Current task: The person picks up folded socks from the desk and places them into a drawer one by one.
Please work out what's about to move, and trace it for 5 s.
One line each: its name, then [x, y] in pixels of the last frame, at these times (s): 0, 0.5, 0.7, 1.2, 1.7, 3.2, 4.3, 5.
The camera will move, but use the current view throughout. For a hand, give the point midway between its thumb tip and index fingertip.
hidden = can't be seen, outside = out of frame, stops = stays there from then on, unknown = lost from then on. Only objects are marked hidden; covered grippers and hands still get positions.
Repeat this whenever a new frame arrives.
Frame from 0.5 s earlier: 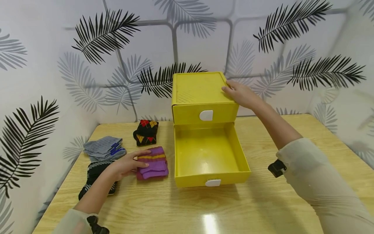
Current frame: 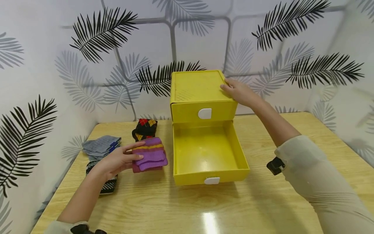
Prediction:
purple socks with orange stripe: [150, 155] [153, 143] [159, 140] [179, 138] [206, 143] [220, 155] stops
left hand: [148, 146] [150, 136] [154, 133] [172, 131] [197, 135] [209, 148] [110, 160] [115, 162]

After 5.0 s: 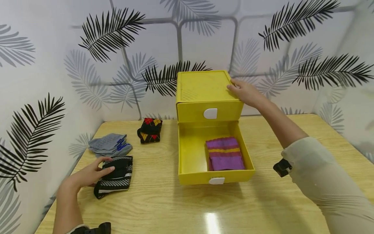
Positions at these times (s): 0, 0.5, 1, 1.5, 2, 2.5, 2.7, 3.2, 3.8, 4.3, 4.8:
black socks with white stripes: [115, 175] [121, 176] [126, 175] [127, 174] [131, 170] [142, 156] [145, 151] [154, 140] [188, 140] [201, 149] [203, 152]
left hand: [121, 161] [127, 166] [128, 166] [129, 166] [133, 161] [140, 149] [142, 144] [150, 133] [179, 133] [196, 143] [198, 146]

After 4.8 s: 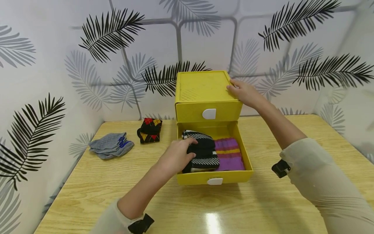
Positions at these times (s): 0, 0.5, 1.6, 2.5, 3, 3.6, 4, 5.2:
yellow drawer with white handle: [214, 175] [214, 175] [214, 175] [212, 163] [211, 151] [209, 140] [208, 135] [207, 130]
left hand: [197, 146] [193, 145] [221, 178] [220, 164] [219, 153] [216, 142] [216, 137] [211, 143]

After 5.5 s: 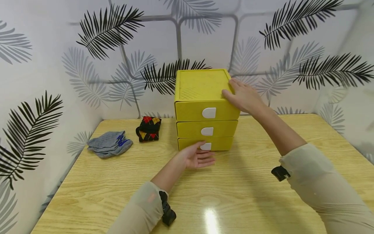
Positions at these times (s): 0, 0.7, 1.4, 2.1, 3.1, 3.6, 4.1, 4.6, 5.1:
black argyle socks: [148, 129] [148, 129] [148, 129] [148, 129] [148, 129] [148, 129] [150, 129] [152, 133] [154, 140]
yellow drawer with white handle: [206, 144] [206, 151] [207, 163] [210, 176] [211, 184] stops
left hand: [207, 144] [208, 151] [209, 164] [212, 177] [216, 189] [174, 140] [152, 123] [156, 133] [157, 136]

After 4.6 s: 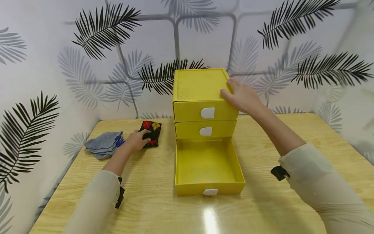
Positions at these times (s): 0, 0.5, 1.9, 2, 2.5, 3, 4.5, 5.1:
black argyle socks: [150, 134] [152, 141] [154, 146] [156, 148] [170, 154] [191, 159] [221, 162] [220, 162]
left hand: [155, 133] [156, 137] [155, 140] [156, 141] [169, 146] [189, 151] [217, 157] [205, 149]

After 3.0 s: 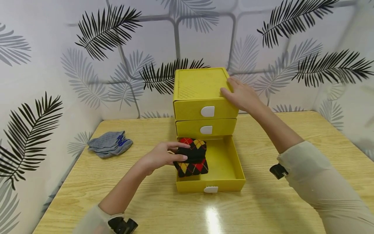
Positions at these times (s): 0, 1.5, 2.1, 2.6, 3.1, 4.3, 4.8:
black argyle socks: [191, 157] [222, 160] stops
gray socks with blue label: [110, 144] [110, 144] [110, 144] [110, 144] [114, 142] [132, 153] [137, 156]
left hand: [189, 150] [218, 155] [205, 147] [155, 136] [119, 139] [134, 149] [141, 149]

